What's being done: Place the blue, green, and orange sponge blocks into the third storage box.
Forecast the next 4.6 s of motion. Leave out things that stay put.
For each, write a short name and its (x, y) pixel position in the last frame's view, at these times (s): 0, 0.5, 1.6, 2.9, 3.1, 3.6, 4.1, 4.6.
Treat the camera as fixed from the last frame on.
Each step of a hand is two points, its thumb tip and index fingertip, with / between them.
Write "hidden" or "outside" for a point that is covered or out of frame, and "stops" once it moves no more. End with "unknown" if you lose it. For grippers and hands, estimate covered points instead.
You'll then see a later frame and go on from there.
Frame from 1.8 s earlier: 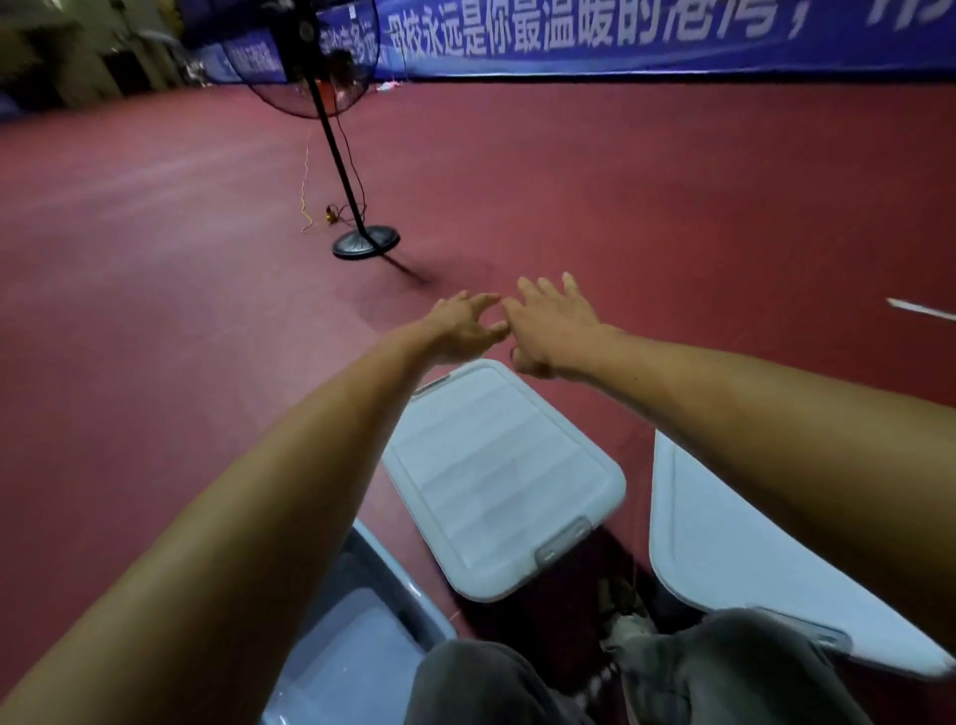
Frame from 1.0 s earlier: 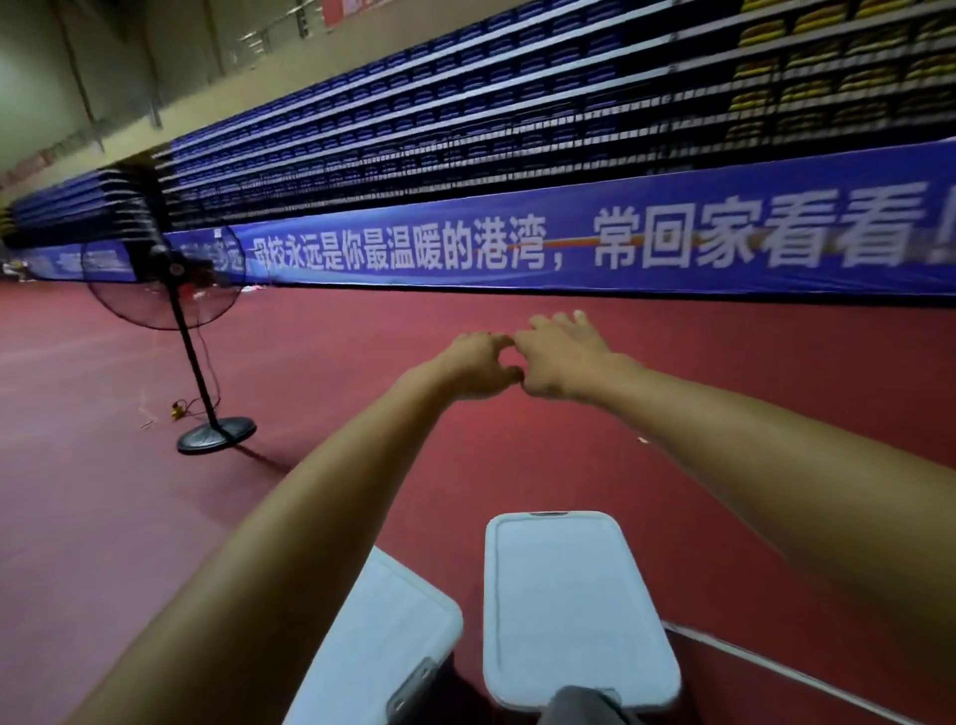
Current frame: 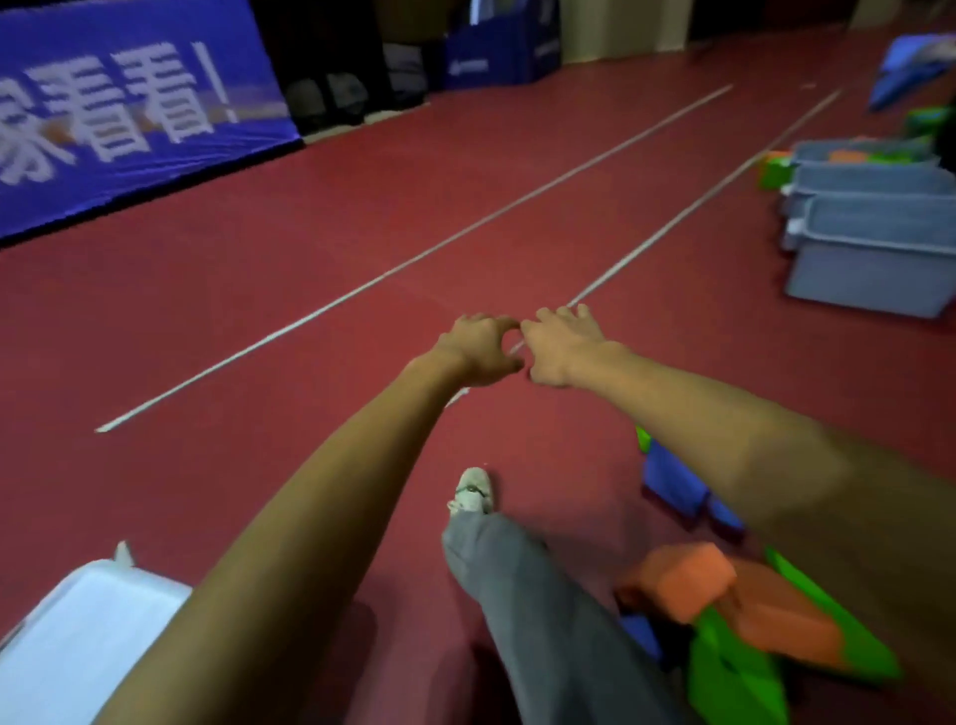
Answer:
blue sponge block: (674, 478) (674, 478) (682, 456) (697, 456) (694, 458) (611, 452) (531, 417) (344, 451)
green sponge block: (644, 438) (644, 438) (644, 438) (668, 379) (665, 378) (663, 373) (642, 372) (419, 428)
left hand: (526, 367)/(516, 332) (687, 449)/(677, 422) (674, 449)/(689, 426) (689, 465)/(699, 427) (679, 470)/(695, 433) (608, 468)/(611, 429) (529, 439)/(529, 391) (342, 487)/(326, 422)
right hand: (526, 368)/(528, 333) (683, 447)/(689, 422) (699, 422)/(706, 420) (707, 424)/(726, 428) (674, 425)/(708, 417) (646, 429)/(680, 411) (627, 425)/(614, 375) (459, 430)/(416, 378)

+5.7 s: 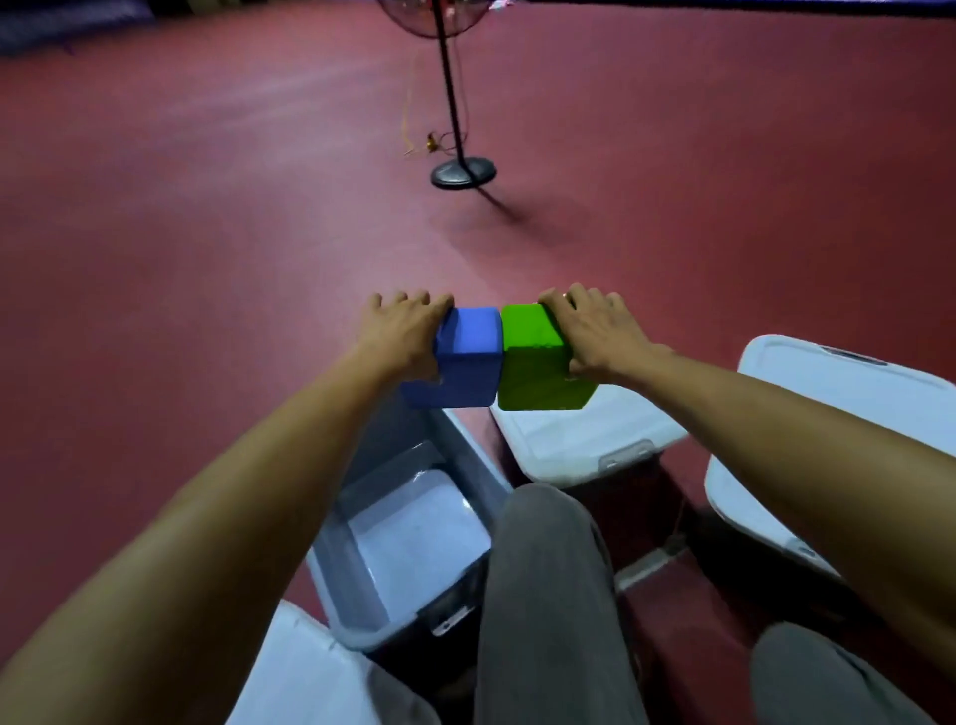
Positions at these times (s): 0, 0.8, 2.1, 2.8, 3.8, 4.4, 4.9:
blue sponge block: (453, 356) (309, 427) (344, 456) (347, 458) (326, 449) (326, 449) hidden
green sponge block: (547, 356) (378, 407) (397, 432) (395, 432) (400, 434) (400, 434) hidden
left hand: (437, 383)/(443, 312) (295, 451)/(290, 403) (332, 463)/(323, 430) (327, 476)/(324, 448) (378, 450)/(367, 415) (455, 373)/(441, 324) (880, 299)/(903, 207)
right hand: (577, 369)/(551, 309) (403, 412)/(369, 374) (408, 421)/(389, 397) (396, 412)/(389, 403) (412, 441)/(392, 414) (500, 363)/(475, 331) outside

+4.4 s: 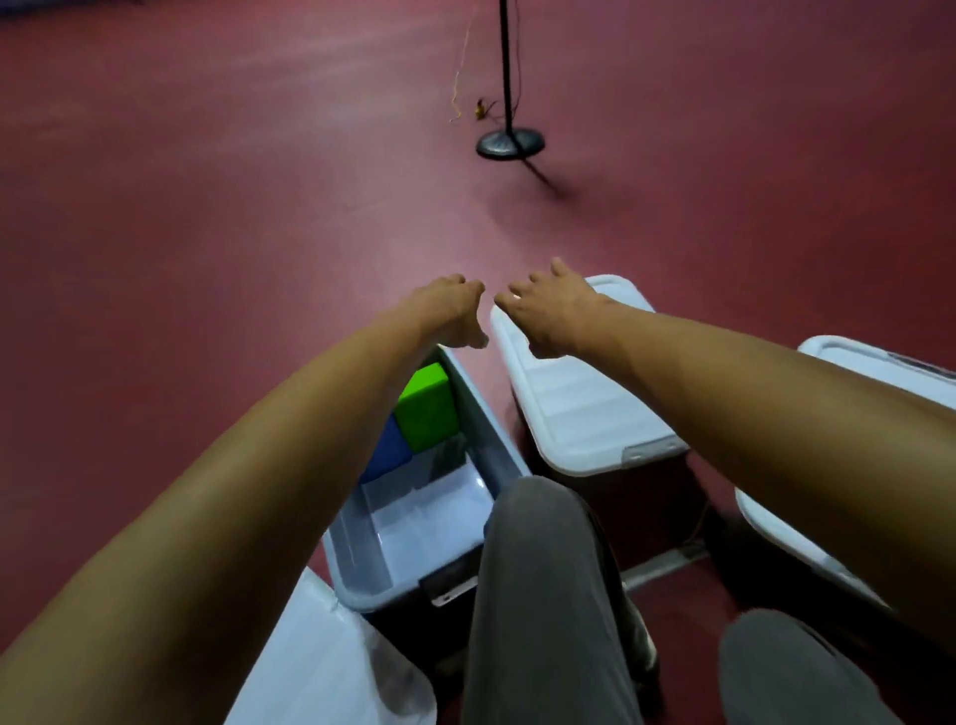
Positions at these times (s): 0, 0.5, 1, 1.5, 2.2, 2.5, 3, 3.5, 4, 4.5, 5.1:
left hand: (485, 342)/(475, 289) outside unknown
right hand: (534, 335)/(511, 298) outside unknown

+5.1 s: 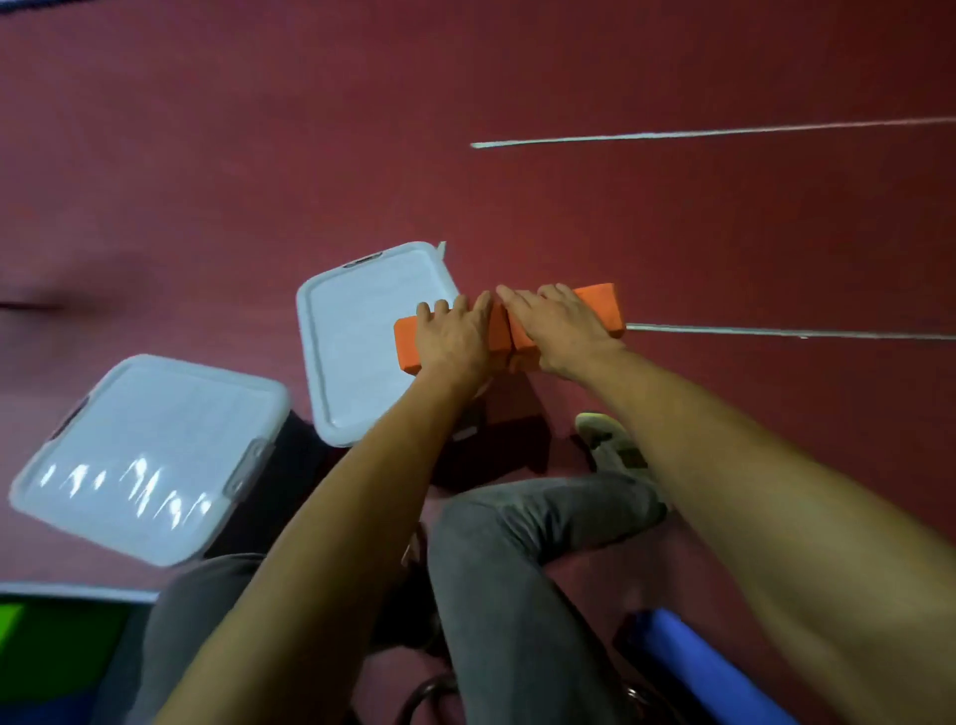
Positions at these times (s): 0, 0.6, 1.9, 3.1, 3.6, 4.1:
orange sponge block: (448, 341) (40, 485) outside outside outside outside
orange sponge block: (568, 321) (192, 385) outside (27, 666) (46, 668) (46, 668)
left hand: (507, 355)/(484, 290) (132, 468)/(57, 437) outside outside outside outside
right hand: (532, 361)/(505, 284) (157, 453)/(83, 396) outside (42, 663)/outside outside outside

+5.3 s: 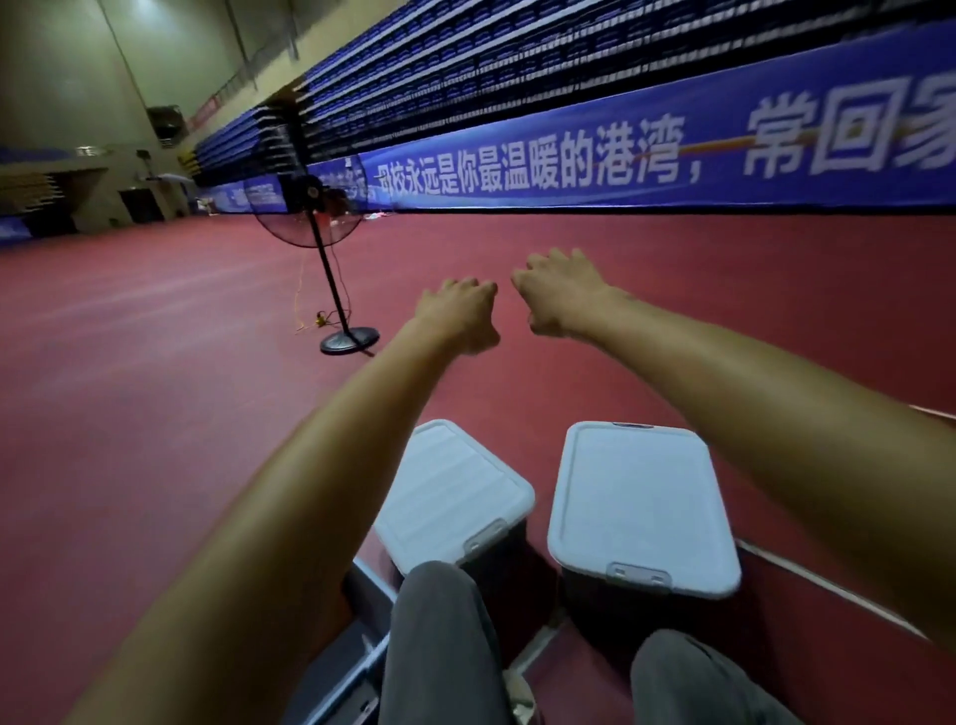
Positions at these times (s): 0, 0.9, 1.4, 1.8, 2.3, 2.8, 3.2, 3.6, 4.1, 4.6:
left hand: (491, 334)/(488, 293) outside unknown
right hand: (531, 317)/(523, 286) outside unknown

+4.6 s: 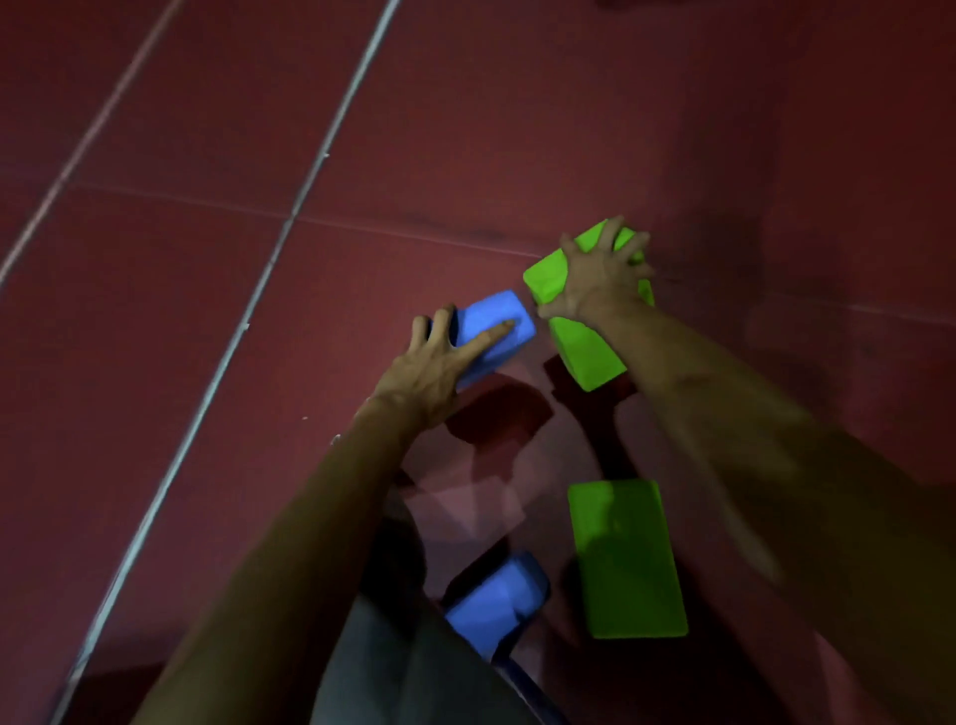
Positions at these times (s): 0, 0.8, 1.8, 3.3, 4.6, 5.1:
blue sponge block: (481, 338) outside hidden outside outside outside
green sponge block: (589, 306) outside hidden outside outside outside
left hand: (445, 383)/(499, 319) outside unknown
right hand: (536, 319)/(567, 241) outside unknown

